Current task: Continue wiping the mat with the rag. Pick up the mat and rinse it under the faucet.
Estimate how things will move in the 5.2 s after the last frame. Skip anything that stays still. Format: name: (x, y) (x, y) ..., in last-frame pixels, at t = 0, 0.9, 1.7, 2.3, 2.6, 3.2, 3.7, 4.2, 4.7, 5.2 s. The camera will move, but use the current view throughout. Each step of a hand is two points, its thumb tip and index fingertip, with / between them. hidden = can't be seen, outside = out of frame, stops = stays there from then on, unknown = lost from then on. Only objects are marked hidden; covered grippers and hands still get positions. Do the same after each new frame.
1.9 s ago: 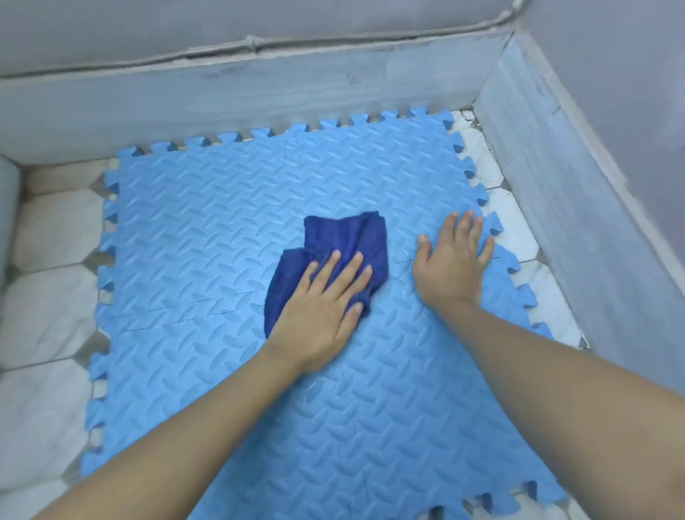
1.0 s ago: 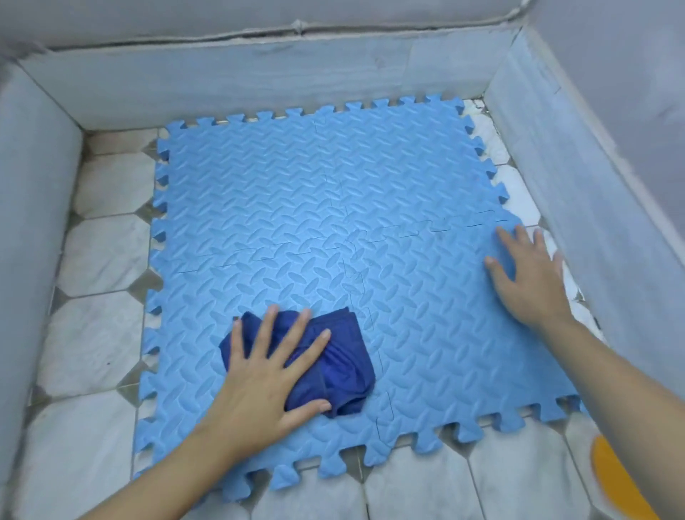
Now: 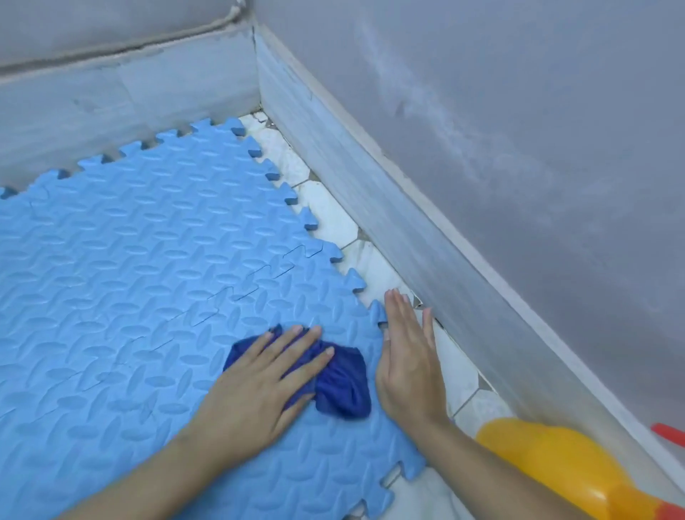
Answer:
blue foam puzzle mat: (144, 338) (144, 338) (144, 338) (144, 338) (144, 338) (144, 338) (144, 338) (144, 338) (99, 379) outside
dark blue rag: (316, 370) (283, 388) (326, 358) (347, 383) (495, 425) (449, 470) (449, 470) (449, 470) hidden hidden
left hand: (311, 393)/(327, 351) (290, 426)/(288, 369) (334, 418)/(328, 357) (338, 443)/(346, 416) outside/(546, 437) outside/(488, 450) unknown
right hand: (396, 339)/(391, 295) (375, 363)/(364, 315) (400, 394)/(398, 360) outside/(464, 486) outside outside unknown

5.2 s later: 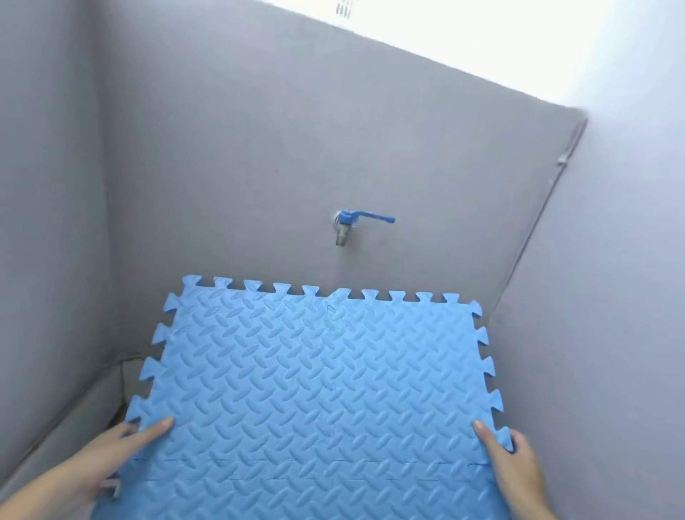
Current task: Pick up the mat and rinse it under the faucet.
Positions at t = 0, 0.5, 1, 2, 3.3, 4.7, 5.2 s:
blue foam puzzle mat: (324, 429) (331, 374) (311, 392) (334, 403) (304, 424) (295, 436) (277, 428)
blue faucet lever handle: (367, 217) (367, 217) (353, 217) (368, 215) stops
left hand: (176, 426)/(164, 440) (202, 346)/(185, 347) (203, 347)/(190, 344) (231, 341)/(219, 355) (215, 333)/(203, 346) (192, 346)/(168, 363) unknown
right hand: (471, 426)/(486, 443) (392, 250)/(412, 221) (354, 223)/(368, 216) (432, 333)/(457, 335) (282, 297)/(298, 269) outside (441, 372)/(464, 385)

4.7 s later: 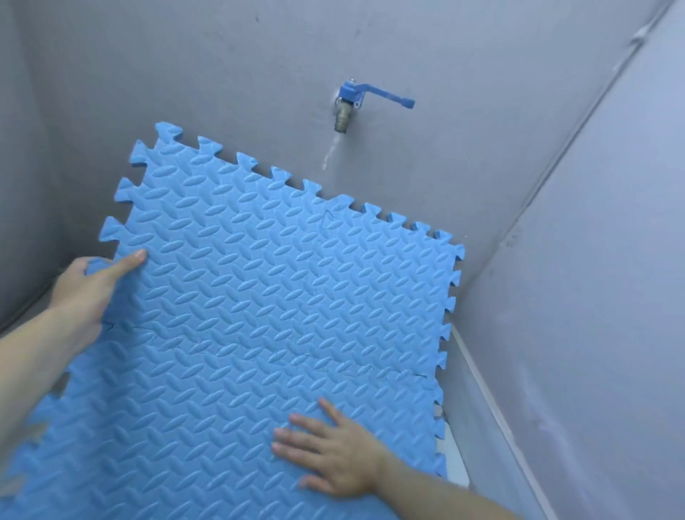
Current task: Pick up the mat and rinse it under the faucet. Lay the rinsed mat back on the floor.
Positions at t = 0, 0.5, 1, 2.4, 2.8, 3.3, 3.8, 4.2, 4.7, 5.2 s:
blue foam puzzle mat: (273, 343) (257, 336) (242, 329) (270, 328) (259, 356) (260, 357) (262, 363) (272, 373) (269, 391) (279, 381)
blue faucet lever handle: (380, 93) (380, 93) (380, 93) (369, 91) (365, 90) (365, 89) hidden hidden hidden hidden
right hand: (297, 473)/(277, 436) (441, 293)/(463, 308) (399, 277)/(433, 286) (377, 162)/(414, 84) (364, 136)/(388, 96) (356, 159)/(396, 84) (427, 350)/(459, 316) (397, 427)/(435, 396) (399, 437)/(428, 401) (453, 423)/(475, 386)

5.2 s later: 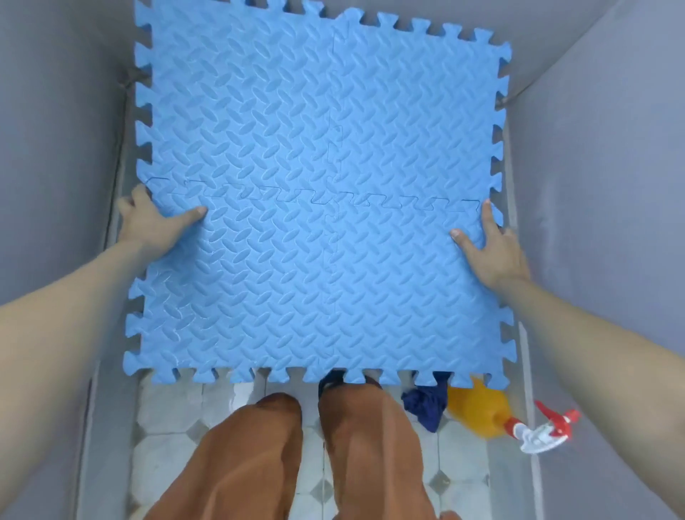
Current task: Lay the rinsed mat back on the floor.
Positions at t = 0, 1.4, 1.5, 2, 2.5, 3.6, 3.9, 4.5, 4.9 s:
blue foam puzzle mat: (326, 198) (307, 172) (298, 125) hidden hidden hidden hidden hidden outside
left hand: (204, 206)/(144, 187) (294, 335)/(371, 267) (281, 321)/(380, 245) unknown
right hand: (456, 228)/(490, 199) (551, 288)/(554, 299) (584, 286)/(592, 319) unknown

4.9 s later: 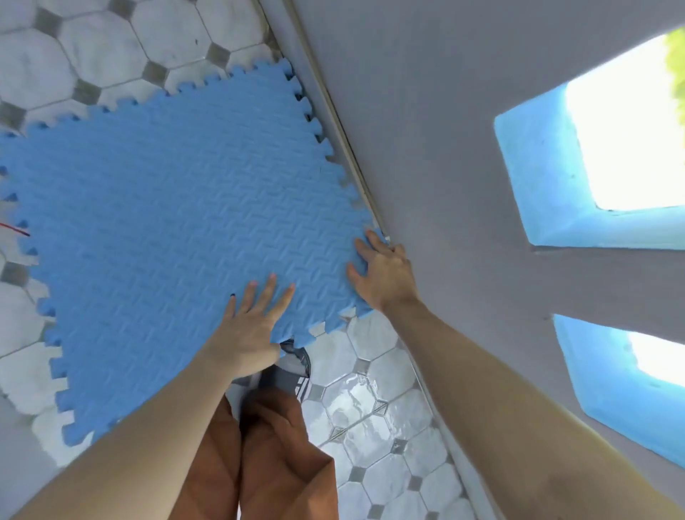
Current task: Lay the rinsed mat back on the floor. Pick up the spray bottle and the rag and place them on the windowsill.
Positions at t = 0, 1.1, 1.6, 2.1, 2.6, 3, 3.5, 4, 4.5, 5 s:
left hand: (274, 339)/(290, 280) (301, 298)/(292, 230) unknown
right hand: (349, 263)/(357, 237) (334, 291)/(367, 240) unknown

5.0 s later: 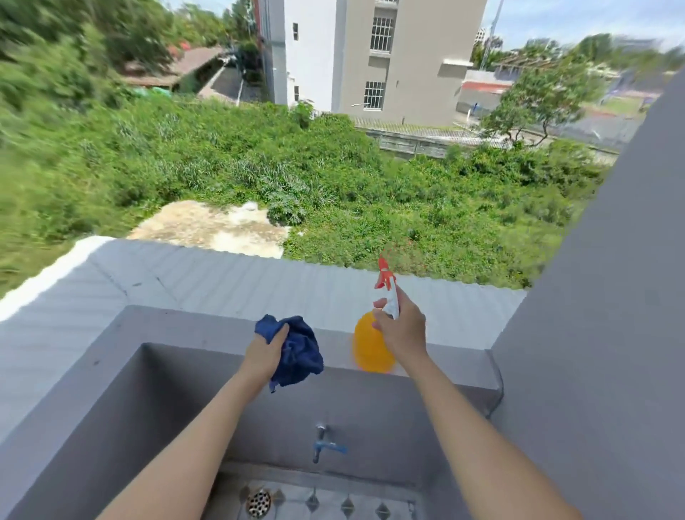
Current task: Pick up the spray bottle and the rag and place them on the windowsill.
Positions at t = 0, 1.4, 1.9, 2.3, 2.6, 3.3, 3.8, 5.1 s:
dark blue rag: (293, 350) (297, 318) (296, 314) (316, 317) (309, 339) (305, 330) (297, 299) (280, 300)
orange spray bottle with red and white trigger: (375, 338) (365, 322) (365, 321) (362, 317) (360, 317) (355, 308) stops
left hand: (283, 325)/(289, 337) (300, 315)/(304, 308) (294, 303)/(290, 308) (302, 297)/(309, 308) (293, 333)/(275, 325) (300, 301)/(304, 309) (305, 245)/(308, 254) (239, 272)/(232, 262)
right hand: (381, 312)/(379, 292) (378, 310)/(390, 299) (377, 313)/(392, 301) (376, 313)/(393, 299) (376, 313)/(395, 297) (392, 323)/(402, 311) (315, 309)/(312, 303) (326, 262)/(338, 284)

